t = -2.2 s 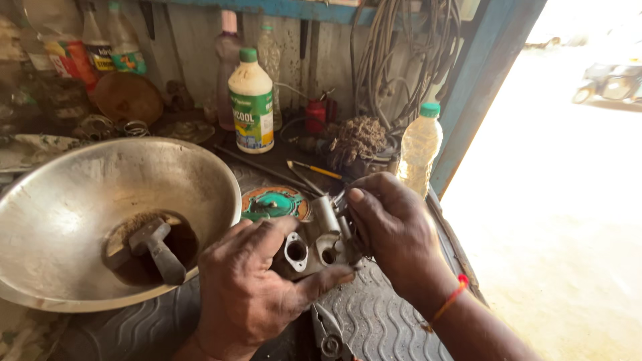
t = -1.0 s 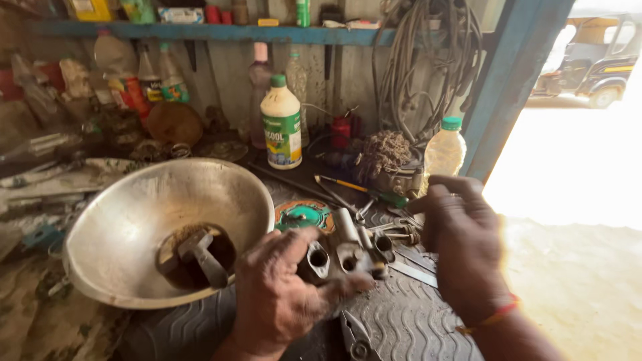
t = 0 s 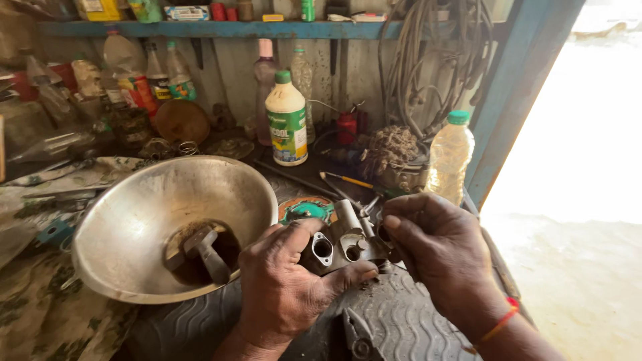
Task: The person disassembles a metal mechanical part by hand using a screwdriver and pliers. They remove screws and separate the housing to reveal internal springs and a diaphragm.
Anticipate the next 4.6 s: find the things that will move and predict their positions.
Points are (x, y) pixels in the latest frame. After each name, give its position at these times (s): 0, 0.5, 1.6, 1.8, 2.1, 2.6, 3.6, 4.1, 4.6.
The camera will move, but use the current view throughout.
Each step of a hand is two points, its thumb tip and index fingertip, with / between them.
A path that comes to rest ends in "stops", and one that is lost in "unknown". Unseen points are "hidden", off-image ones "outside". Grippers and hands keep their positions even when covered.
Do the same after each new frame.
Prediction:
round cast metal housing with ports: (343, 243) (343, 238) (353, 257) (353, 266) (350, 265) (348, 251) (339, 261) stops
left hand: (372, 272)/(321, 222) (376, 273)/(322, 224) (379, 294)/(329, 247) (374, 298)/(328, 245) (368, 300)/(330, 242) (363, 289)/(355, 244) (363, 317)/(352, 264) (355, 286)/(328, 251) (366, 297)/(345, 262)
right hand: (389, 227)/(383, 219) (381, 215)/(378, 207) (378, 213)/(373, 208) (402, 212)/(397, 211) (412, 214)/(412, 205) (417, 222)/(412, 210) (374, 308)/(363, 293) (420, 330)/(413, 325) (421, 283)/(431, 279)

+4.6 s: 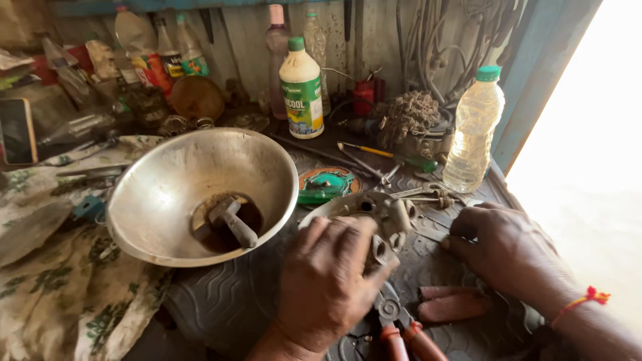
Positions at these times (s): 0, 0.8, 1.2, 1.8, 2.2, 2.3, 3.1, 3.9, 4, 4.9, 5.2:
short flat steel scraper blade: (435, 239) hidden hidden hidden hidden (405, 268) hidden (405, 266) (405, 266) (408, 269) (411, 267)
left hand: (394, 255)/(373, 220) (404, 275)/(395, 233) (401, 277)/(392, 234) (402, 282)/(392, 237) (402, 282)/(392, 237) (399, 283)/(392, 236) (403, 277)/(390, 239) (403, 277)/(391, 238) (412, 275)/(393, 234) (402, 279)/(387, 235) (399, 283)/(390, 240)
right hand: (449, 245)/(458, 241) (436, 282)/(432, 255) (410, 295)/(411, 248) (424, 271)/(416, 254) (423, 272)/(415, 255) (420, 269)/(413, 256) (429, 277)/(428, 268) (410, 272)/(411, 269) (407, 266)/(409, 262) (424, 274)/(422, 273) (427, 276)/(429, 274)

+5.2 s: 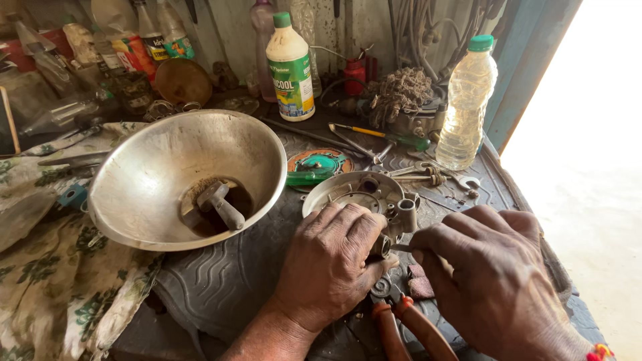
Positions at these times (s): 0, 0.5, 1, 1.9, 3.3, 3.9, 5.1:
round cast metal housing with ports: (363, 203) (361, 203) (362, 202) (362, 205) (367, 222) (351, 222) (383, 194)
short flat steel scraper blade: (401, 248) (399, 248) (399, 256) (396, 252) (461, 190) (499, 179) hidden
left hand: (391, 265)/(381, 221) (391, 267)/(380, 224) (394, 268)/(382, 222) (395, 267)/(379, 223) (410, 150)/(368, 152) (393, 166)/(372, 162) (389, 108)/(382, 107)
right hand: (420, 256)/(422, 255) (418, 262)/(418, 251) (411, 254)/(411, 252) (409, 253)/(413, 249) (470, 187)/(448, 190) (511, 168)/(490, 172) (444, 216)/(433, 207)

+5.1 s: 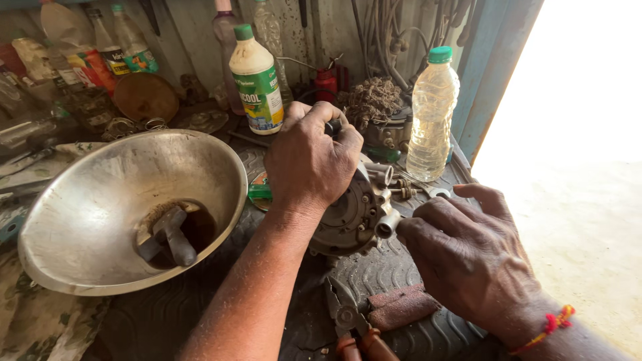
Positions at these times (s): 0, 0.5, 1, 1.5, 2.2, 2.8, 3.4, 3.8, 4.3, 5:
round cast metal housing with ports: (346, 216) (347, 214) (347, 216) (346, 215) (347, 216) (350, 215) (348, 210) (332, 205) (304, 231) (312, 244)
left hand: (348, 127)/(342, 126) (345, 126)/(340, 126) (345, 127)/(339, 127) (344, 127)/(339, 127) (347, 127)/(342, 128) (351, 126)/(345, 123) (327, 131)/(326, 137) (301, 145)/(304, 136) (258, 194)/(254, 156) (262, 214)/(255, 198)
right hand: (406, 239)/(394, 230) (407, 253)/(394, 235) (409, 246)/(398, 232) (404, 245)/(402, 244) (399, 245)/(398, 242) (395, 246)/(396, 251) (395, 253)/(397, 250) (391, 256)/(394, 254) (398, 253)/(402, 253) (399, 261)/(401, 260)

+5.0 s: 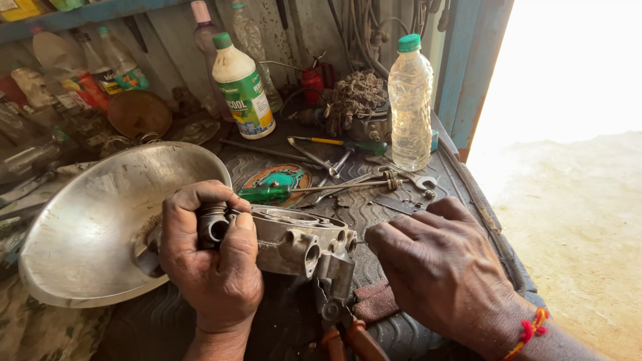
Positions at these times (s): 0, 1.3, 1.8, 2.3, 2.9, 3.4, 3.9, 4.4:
short flat steel scraper blade: (361, 242) (356, 261) (360, 250) hidden hidden (356, 248) (371, 236) (365, 241)
right hand: (384, 253)/(384, 252) (368, 261)/(374, 265) (369, 254)/(382, 260) (381, 258)/(359, 247) (373, 257)/(375, 250) (369, 255)/(380, 253) (381, 246)/(385, 238) (376, 261)/(386, 257)

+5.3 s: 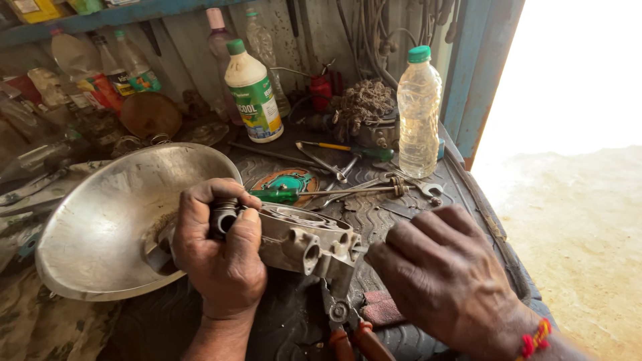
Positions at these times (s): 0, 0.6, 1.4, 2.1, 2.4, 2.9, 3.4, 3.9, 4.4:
round cast metal housing with ports: (296, 239) (300, 242) (300, 242) (301, 235) (324, 206) (344, 199) stops
short flat steel scraper blade: (361, 250) (361, 261) (364, 257) (365, 240) (378, 230) (400, 214) (400, 216) (401, 218) (396, 210)
left hand: (245, 213)/(242, 197) (252, 221)/(247, 205) (244, 218)/(241, 204) (244, 202)/(243, 189) (307, 138)/(312, 131) (345, 114)/(337, 124) (342, 118)/(340, 124) (345, 118)/(343, 123) (337, 117)/(338, 123)
right hand: (380, 264)/(375, 251) (368, 263)/(378, 265) (365, 267)/(376, 266) (379, 258)/(391, 261) (383, 257)/(391, 255) (418, 226)/(420, 225) (407, 223)/(403, 215) (407, 219)/(414, 218) (409, 217)/(408, 210)

